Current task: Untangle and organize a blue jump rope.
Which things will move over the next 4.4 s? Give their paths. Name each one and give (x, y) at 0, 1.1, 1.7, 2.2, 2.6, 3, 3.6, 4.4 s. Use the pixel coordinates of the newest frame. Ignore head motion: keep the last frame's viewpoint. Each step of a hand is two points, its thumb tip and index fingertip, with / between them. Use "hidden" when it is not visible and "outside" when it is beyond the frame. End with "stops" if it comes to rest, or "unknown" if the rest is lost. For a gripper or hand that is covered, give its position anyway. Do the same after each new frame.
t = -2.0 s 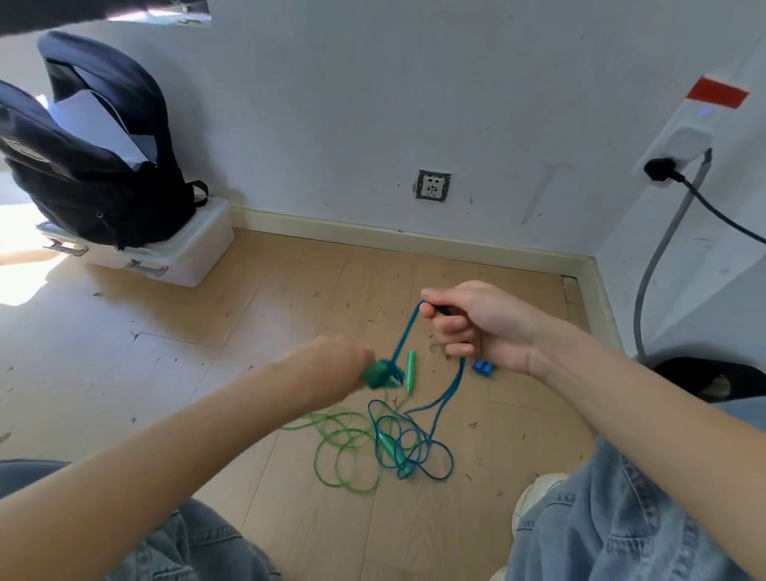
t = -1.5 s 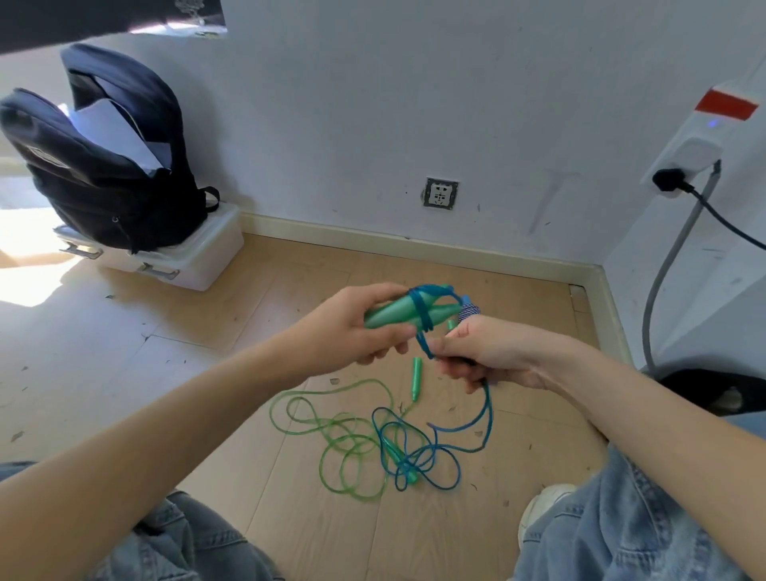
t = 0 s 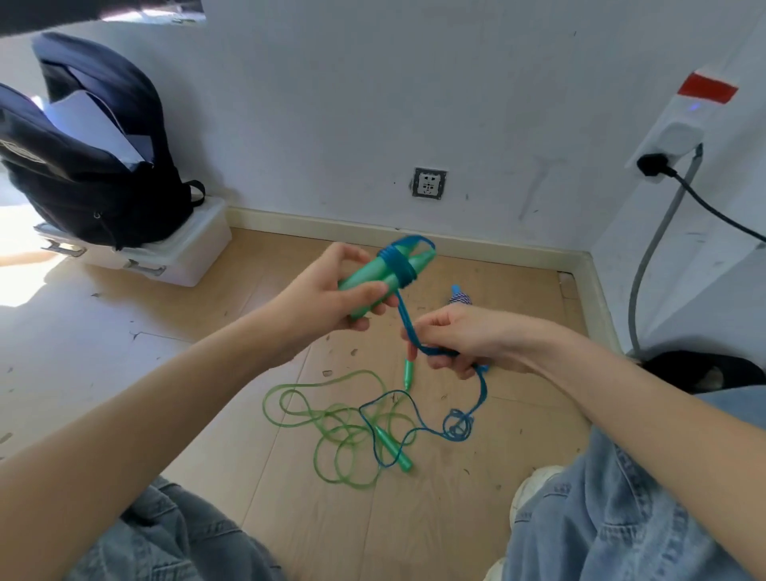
blue jump rope with green handles: (395, 267) (364, 265) (406, 263) (383, 315) (416, 367) (344, 281) (427, 331) (434, 402)
left hand: (386, 288)/(380, 268) (357, 275)/(345, 285) (396, 278)/(376, 279) (373, 322)/(359, 315) (390, 382)/(404, 369) (334, 289)/(324, 291) (399, 350)/(413, 341) (405, 394)/(432, 390)
right hand: (399, 329)/(421, 359) (392, 325)/(440, 350) (380, 347)/(366, 322) (388, 323)/(408, 340) (393, 341)/(418, 351) (388, 336)/(432, 359) (414, 324)/(446, 340) (397, 343)/(438, 356)

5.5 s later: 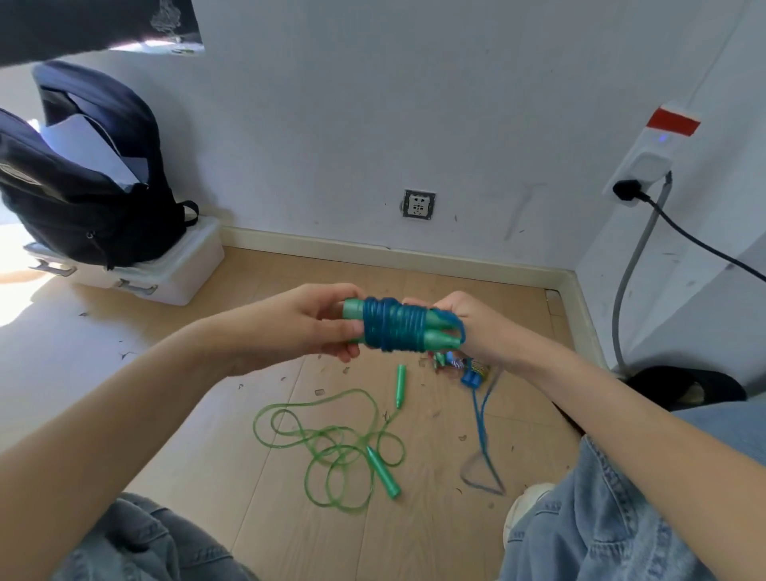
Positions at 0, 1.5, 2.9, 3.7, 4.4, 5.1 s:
blue jump rope with green handles: (395, 326) (395, 351) (357, 310) (382, 307) (380, 313) (378, 334)
left hand: (366, 329)/(384, 325) (370, 351)/(385, 347) (365, 294)/(358, 305) (392, 303)/(389, 302) (396, 318)/(390, 309) (385, 353)/(383, 312)
right hand: (404, 324)/(430, 356) (402, 301)/(426, 332) (416, 278)/(418, 289) (417, 278)/(418, 281) (407, 308)/(404, 290) (401, 312)/(405, 314)

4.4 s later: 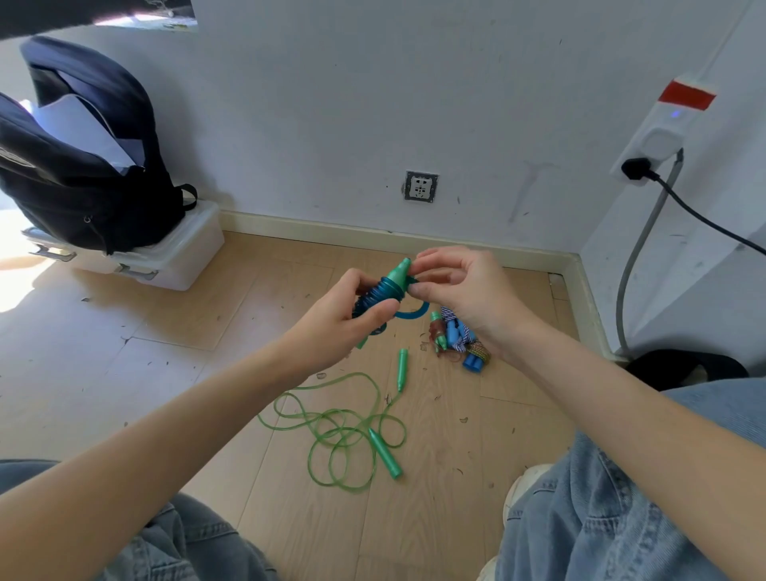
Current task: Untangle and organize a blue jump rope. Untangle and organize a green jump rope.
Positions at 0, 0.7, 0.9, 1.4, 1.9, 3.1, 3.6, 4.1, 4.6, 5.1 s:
blue jump rope with green handles: (381, 295) (379, 317) (380, 306) (404, 305) (354, 321) (418, 337) stops
green jump rope: (341, 429) (341, 429) (341, 429) (341, 429) (341, 429) (348, 421) (336, 424) (356, 406) (359, 410) (394, 359)
left hand: (396, 299)/(390, 290) (386, 335)/(383, 294) (383, 325)/(371, 294) (402, 315)/(387, 312) (378, 308)/(378, 312) (366, 428)/(370, 411) (349, 421)/(348, 422) (362, 398)/(357, 408) (346, 402)/(344, 411) (381, 369)/(377, 366)
right hand: (408, 289)/(405, 271) (402, 293)/(406, 295) (397, 270)/(393, 276) (443, 287)/(444, 276) (411, 302)/(421, 310) (420, 382)/(425, 384) (420, 388)/(400, 369) (384, 379)/(389, 383) (375, 419)/(387, 407) (408, 363)/(395, 359)

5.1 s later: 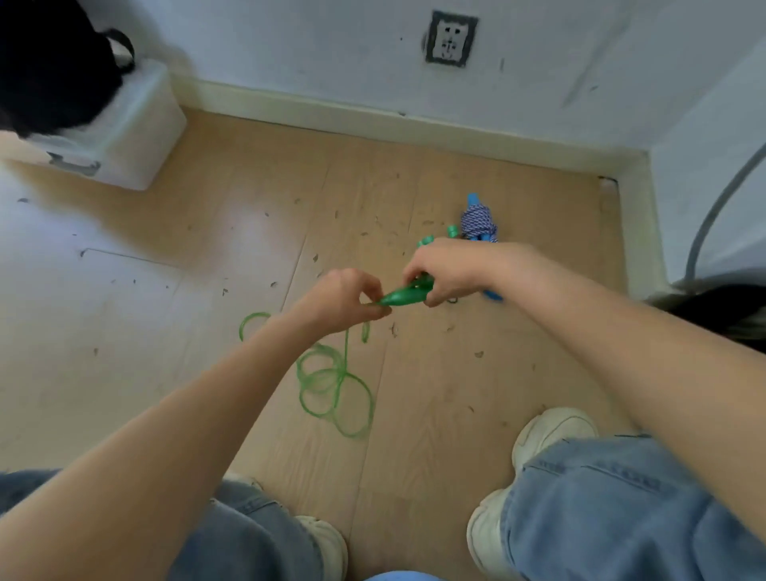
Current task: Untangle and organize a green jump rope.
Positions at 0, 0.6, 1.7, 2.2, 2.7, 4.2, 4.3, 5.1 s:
green jump rope: (405, 296) (459, 203) (360, 248) (288, 167) (345, 259) (423, 183) (369, 133) (464, 310)
left hand: (388, 309)/(383, 304) (415, 259)/(418, 237) (386, 242)/(395, 245) (296, 181)/(271, 179) (355, 268)/(356, 270) (410, 233)/(458, 249) (373, 174)/(405, 191) (428, 322)/(429, 313)
right hand: (424, 304)/(406, 297) (471, 214)/(439, 208) (374, 174)/(393, 114) (437, 143)/(442, 154) (401, 254)/(389, 262) (442, 167)/(425, 225) (439, 171)/(428, 237) (443, 279)/(479, 307)

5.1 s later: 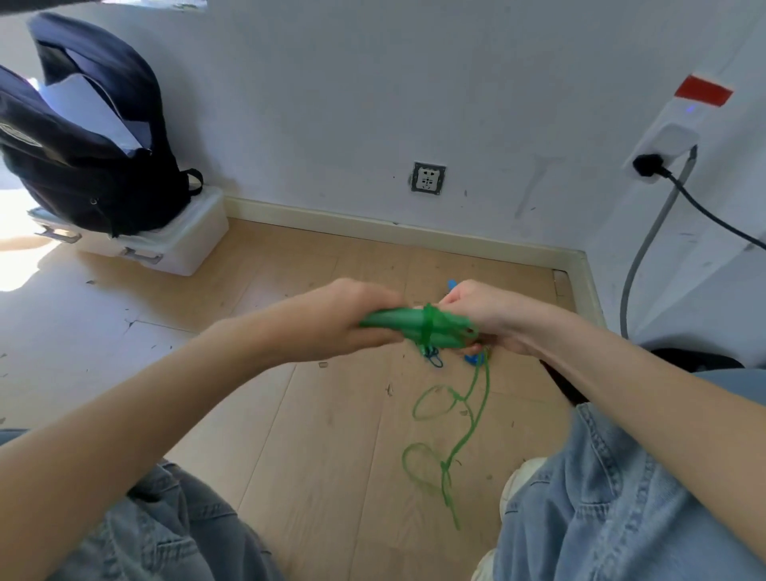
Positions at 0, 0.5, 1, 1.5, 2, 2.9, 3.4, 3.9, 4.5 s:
green jump rope: (425, 326) (393, 244) (359, 303) (427, 320) (387, 237) (427, 322) (317, 247) (339, 248) (345, 269)
left hand: (405, 334)/(407, 331) (389, 271)/(405, 259) (348, 309)/(333, 305) (410, 339)/(413, 336) (386, 255)/(392, 253) (405, 349)/(403, 336) (313, 261)/(313, 257) (336, 264)/(343, 262) (335, 283)/(319, 273)
right hand: (418, 320)/(439, 334) (413, 274)/(390, 288) (406, 270)/(424, 297) (418, 314)/(435, 330) (404, 284)/(397, 305) (407, 311)/(438, 333) (421, 280)/(417, 303) (430, 324)/(443, 296) (388, 286)/(408, 311)

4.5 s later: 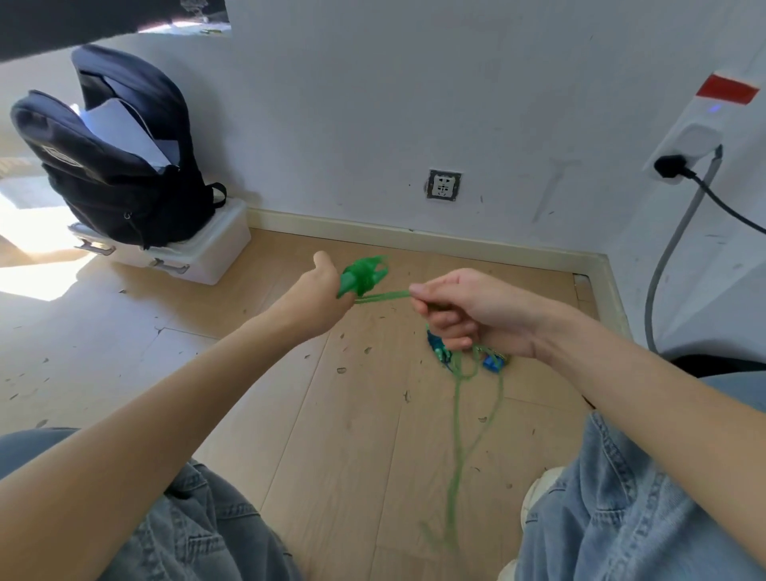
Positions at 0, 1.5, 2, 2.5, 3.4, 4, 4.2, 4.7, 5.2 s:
green jump rope: (361, 277) (388, 342) (449, 327) (387, 186) (366, 255) (435, 355) (400, 243) (401, 322) (426, 255)
left hand: (352, 290)/(336, 281) (368, 341)/(366, 332) (423, 337)/(435, 334) (375, 214)/(388, 199) (353, 265)/(349, 265) (401, 358)/(420, 363) (377, 256)/(395, 252) (385, 325)/(387, 322) (399, 270)/(426, 271)
right hand: (403, 293)/(423, 317) (405, 292)/(431, 324) (443, 300)/(459, 327) (429, 265)/(427, 302) (411, 306)/(421, 333) (410, 311)/(425, 336) (417, 277)/(439, 315) (440, 260)/(474, 294) (420, 285)/(453, 323)

